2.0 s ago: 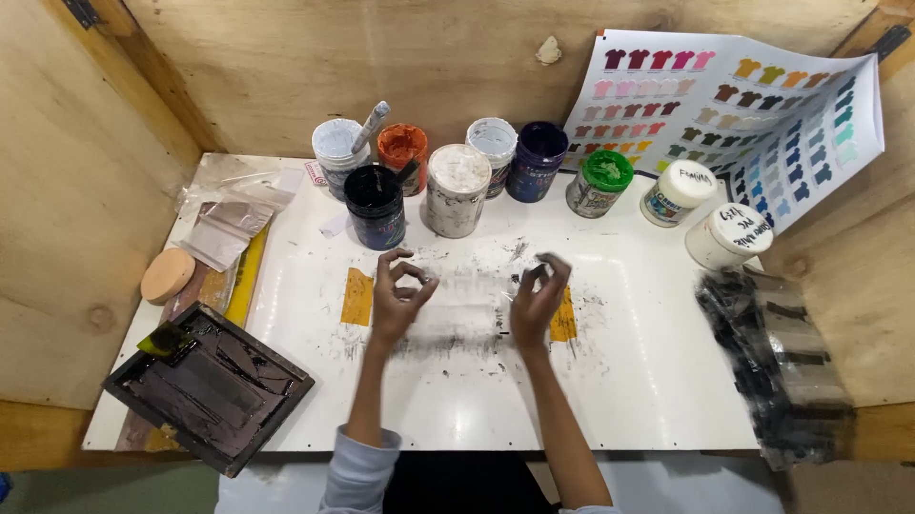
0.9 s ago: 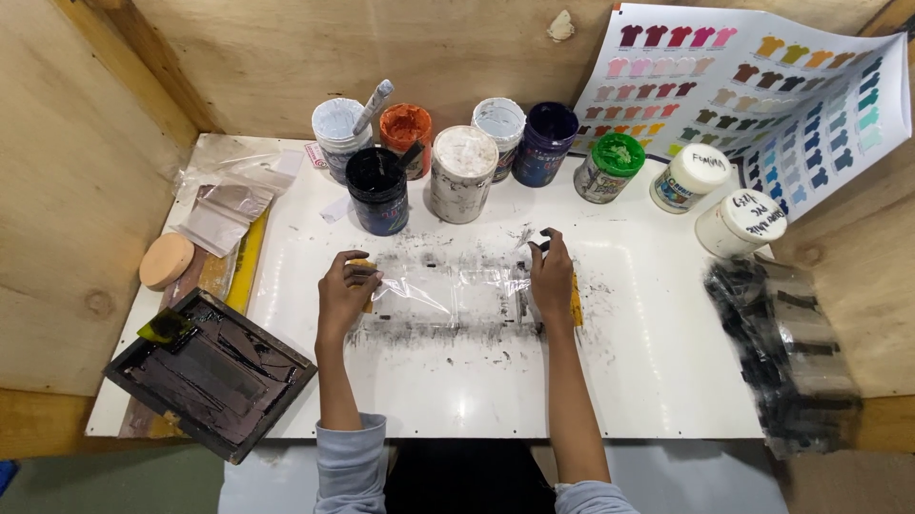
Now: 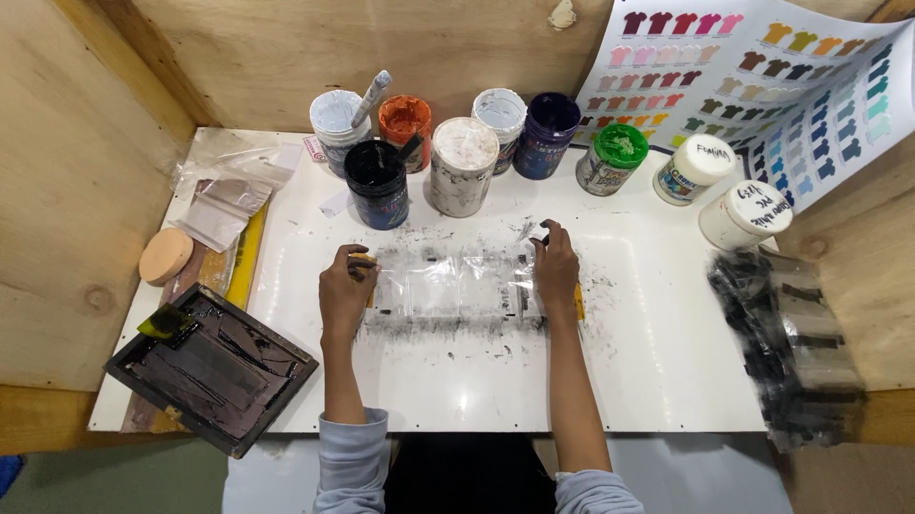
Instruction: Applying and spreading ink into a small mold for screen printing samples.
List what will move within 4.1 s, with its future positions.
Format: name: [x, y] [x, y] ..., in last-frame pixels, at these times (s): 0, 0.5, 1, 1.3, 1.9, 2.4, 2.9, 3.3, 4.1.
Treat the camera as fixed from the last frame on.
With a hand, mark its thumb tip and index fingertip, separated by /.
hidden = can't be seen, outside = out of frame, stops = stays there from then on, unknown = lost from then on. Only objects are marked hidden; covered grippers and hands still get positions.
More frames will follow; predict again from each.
small black screen printing frame: [212, 368] [212, 368] [212, 368] [212, 368] [212, 368] [213, 366] [361, 330] [396, 310] [388, 303]
small yellow squeegee: [166, 321] [166, 321] [166, 321] [166, 321] [166, 321] [169, 317] [354, 265] [399, 250] [389, 246]
left hand: [377, 267]/[364, 251] [374, 269]/[365, 247] [396, 288]/[397, 269] [393, 290]/[392, 265] [281, 426]/[231, 424] [265, 429]/[240, 434] [354, 416]/[341, 410] [379, 382]/[363, 376] [374, 370]/[352, 369]
right hand: [535, 240]/[545, 225] [531, 234]/[537, 224] [525, 236]/[528, 226] [532, 236]/[532, 228] [590, 238]/[585, 238] [535, 235]/[538, 226] [426, 154]/[436, 128] [414, 148]/[426, 141] [441, 144]/[449, 131]

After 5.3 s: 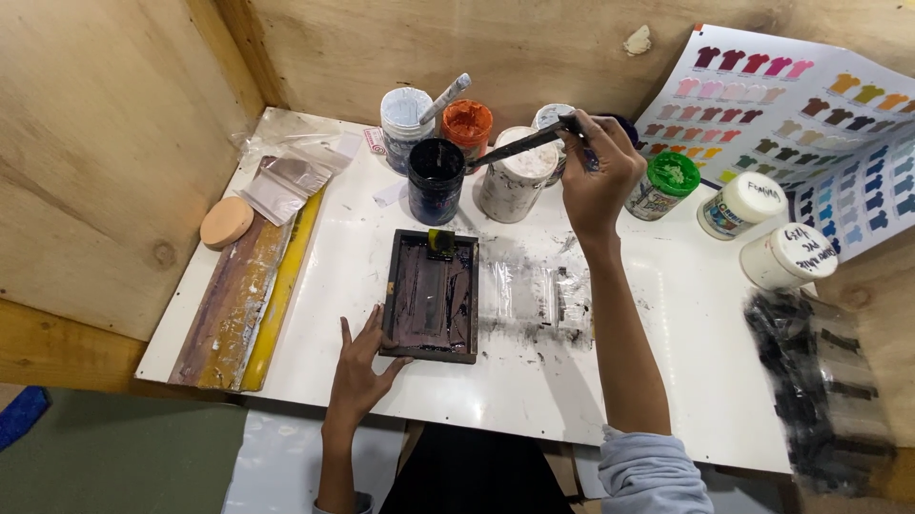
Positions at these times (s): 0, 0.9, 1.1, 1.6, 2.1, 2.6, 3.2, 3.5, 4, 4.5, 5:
long black ink spatula: [526, 143] [534, 156] [533, 174] [512, 246] [507, 256] [508, 254] [500, 253] [507, 254] [500, 252] [507, 252] [516, 246]
right hand: [564, 130]/[575, 108] [604, 155]/[611, 151] [606, 182]/[607, 179] [565, 243]/[569, 239] [553, 251]/[558, 243] [554, 248]/[557, 240] [547, 244]/[551, 237] [557, 245]/[561, 238] [546, 243]/[548, 236] [558, 244]/[562, 238] [573, 243]/[578, 237]

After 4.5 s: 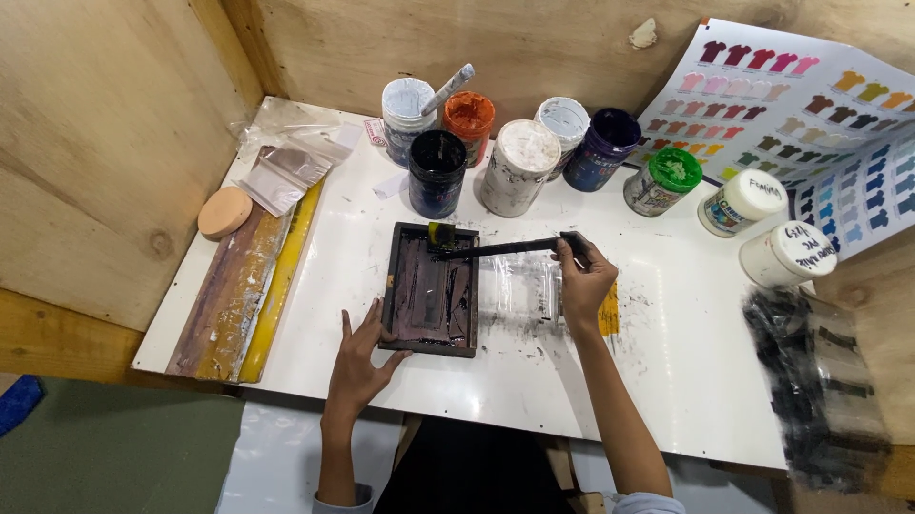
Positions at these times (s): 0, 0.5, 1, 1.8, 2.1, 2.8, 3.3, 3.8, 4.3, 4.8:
small yellow squeegee: [442, 233] [442, 233] [442, 233] [441, 233] [439, 235] [437, 234] [439, 241] [432, 259] [428, 293] [421, 318]
long black ink spatula: [509, 247] [518, 241] [513, 142] [478, 146] stops
left hand: [411, 350]/[396, 344] [411, 350]/[396, 343] [422, 357]/[392, 312] [438, 346]/[384, 290] [441, 346]/[383, 289] [441, 347]/[381, 290] [440, 345]/[381, 289] [442, 348]/[382, 290] [441, 351]/[384, 291] [435, 353]/[386, 292]
right hand: [560, 240]/[564, 233] [575, 238]/[580, 233] [569, 139]/[576, 132] [453, 230]/[455, 216] [445, 235]/[452, 223] [446, 238]/[445, 230] [447, 250]/[444, 246] [447, 269]/[440, 259] [444, 307]/[435, 295] [439, 328]/[431, 319]

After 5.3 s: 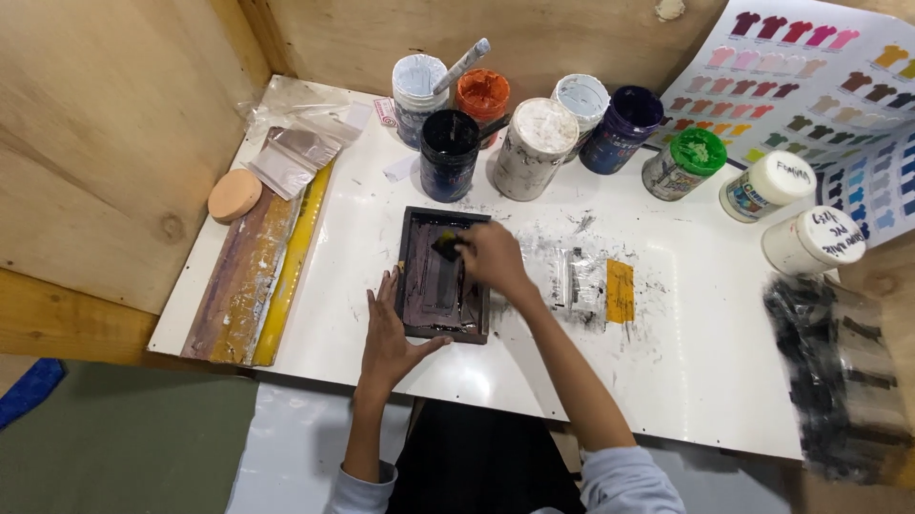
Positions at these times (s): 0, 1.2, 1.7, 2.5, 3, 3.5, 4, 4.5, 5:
small yellow squeegee: [449, 246] [437, 254] [427, 305] [441, 227] [439, 253] [429, 304] [451, 225] [441, 246] [433, 294]
right hand: [461, 250]/[459, 241] [449, 263]/[444, 255] [445, 320]/[438, 305] [455, 231]/[449, 222] [454, 265]/[444, 254] [449, 316]/[437, 303] [462, 230]/[458, 226] [458, 253]/[450, 244] [454, 302]/[445, 293]

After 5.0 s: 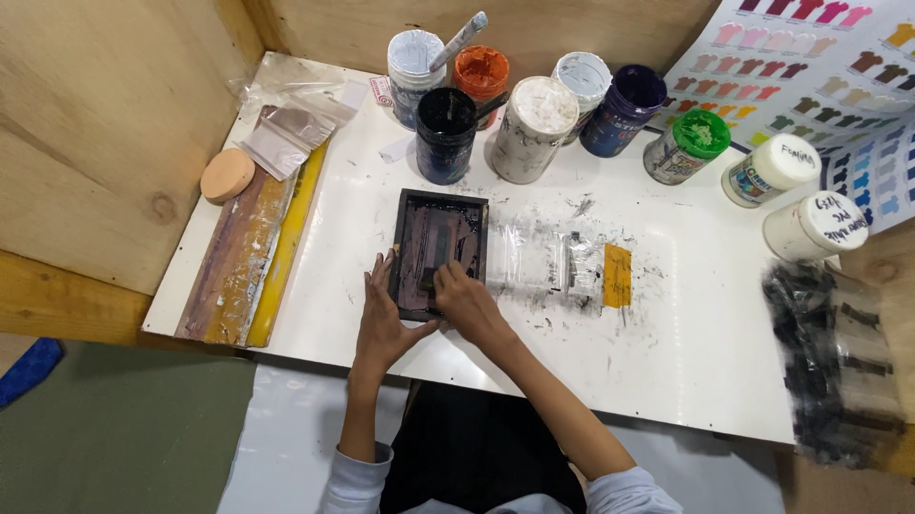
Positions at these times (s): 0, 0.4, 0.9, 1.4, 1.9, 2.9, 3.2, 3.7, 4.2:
small yellow squeegee: [429, 278] [441, 242] [441, 214] [434, 257] [427, 292] [431, 232] [426, 258] [426, 272] [436, 214]
right hand: [451, 286]/[442, 277] [459, 253]/[451, 245] [452, 224]/[444, 215] [447, 267]/[439, 260] [444, 303]/[436, 293] [444, 239]/[435, 234] [444, 264]/[432, 259] [445, 276]/[435, 268] [444, 218]/[441, 214]

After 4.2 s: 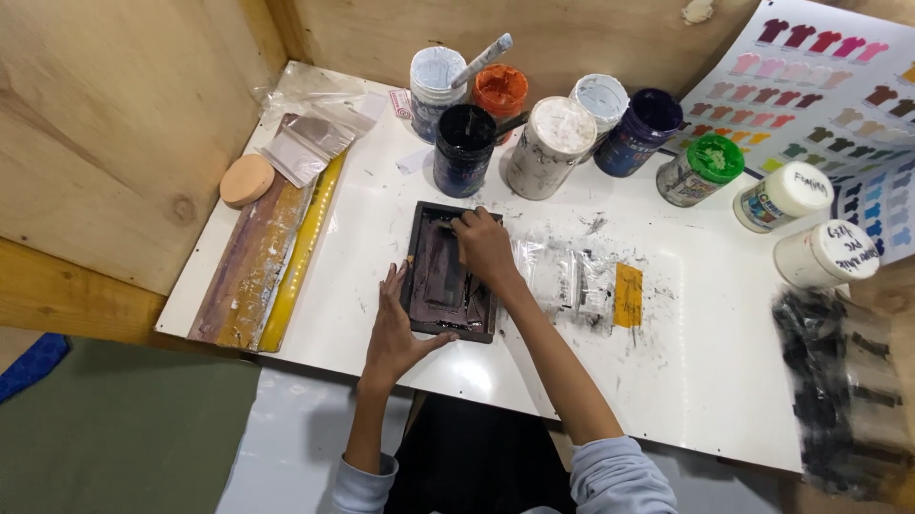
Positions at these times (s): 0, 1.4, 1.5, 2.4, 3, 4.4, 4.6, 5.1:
small black screen printing frame: [453, 271] [455, 273] [454, 272] [453, 274] [449, 272] [346, 295] [407, 287] [496, 269]
small yellow squeegee: [450, 226] [459, 216] [460, 212] [466, 214] [462, 213] [333, 226] [402, 220] [499, 208]
left hand: [460, 337]/[406, 273] [457, 338]/[403, 273] [457, 338]/[403, 273] [455, 337]/[420, 317] [447, 335]/[417, 321] [360, 374]/[322, 380] [416, 375]/[373, 364] [497, 341]/[460, 322]
right hand: [458, 230]/[454, 226] [468, 216]/[466, 205] [470, 215]/[467, 199] [600, 265]/[612, 239] [599, 265]/[614, 237] [588, 264]/[608, 234] [592, 265]/[613, 236] [573, 262]/[591, 234]

